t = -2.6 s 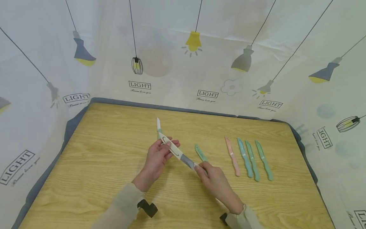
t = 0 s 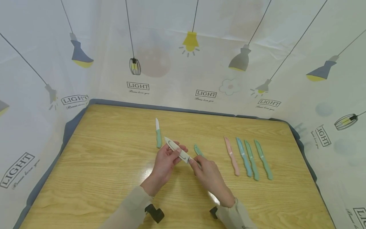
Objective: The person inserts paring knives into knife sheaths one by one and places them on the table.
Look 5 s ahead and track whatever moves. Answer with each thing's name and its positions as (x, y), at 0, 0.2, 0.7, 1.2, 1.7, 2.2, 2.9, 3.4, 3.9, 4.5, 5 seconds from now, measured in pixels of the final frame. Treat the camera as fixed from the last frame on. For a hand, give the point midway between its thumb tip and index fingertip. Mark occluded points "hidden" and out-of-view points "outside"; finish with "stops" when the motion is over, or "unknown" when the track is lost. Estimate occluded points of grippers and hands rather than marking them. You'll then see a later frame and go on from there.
cream-handled paring knife: (190, 160) (191, 161) (197, 162) (215, 158) (223, 158) stops
cream knife sheath: (177, 149) (178, 150) (184, 148) (208, 140) (219, 143) stops
green knife sheath: (198, 151) (198, 151) (198, 151) (198, 151) (198, 151) (198, 151) (198, 151) (198, 151) hidden hidden (192, 146)
left hand: (180, 144) (181, 144) (187, 142) (180, 145) (170, 145) (164, 143) (187, 147) (200, 145) (203, 147) (194, 146) (190, 146)
right hand: (191, 161) (191, 161) (198, 161) (214, 158) (221, 160) (221, 160) (227, 153) (227, 153) (227, 153) (227, 154) (223, 154)

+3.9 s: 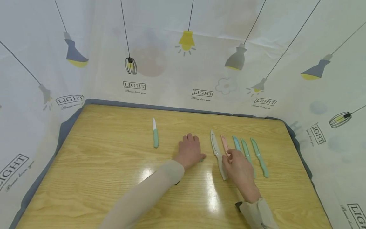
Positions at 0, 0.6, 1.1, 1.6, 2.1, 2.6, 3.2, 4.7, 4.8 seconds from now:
green paring knife with white blade: (156, 132) (156, 132) (156, 132) (156, 132) (156, 132) (156, 132) (154, 132) (161, 138) (162, 139)
green knife sheath: hidden hidden (188, 146) (168, 148) (142, 149) (125, 155) (116, 160) (126, 158) (128, 157)
left hand: (200, 146) (191, 145) (187, 145) (174, 143) (150, 143) (134, 147) (127, 151) (134, 149) (136, 148)
right hand: (224, 152) (224, 153) (220, 153) (211, 150) (191, 145) (169, 137) (156, 133) (163, 139) (165, 140)

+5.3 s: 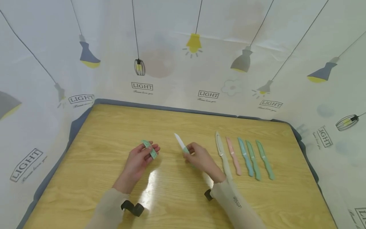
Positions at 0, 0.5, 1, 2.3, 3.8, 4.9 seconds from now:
green paring knife with white blade: (186, 151) (196, 160) (196, 167) (195, 164) (194, 157) (275, 159)
green knife sheath: (150, 149) (165, 146) (172, 145) (177, 146) (183, 146) (271, 148)
left hand: (154, 143) (168, 140) (174, 138) (181, 141) (189, 143) (148, 138)
right hand: (185, 150) (193, 159) (194, 165) (193, 163) (195, 159) (271, 160)

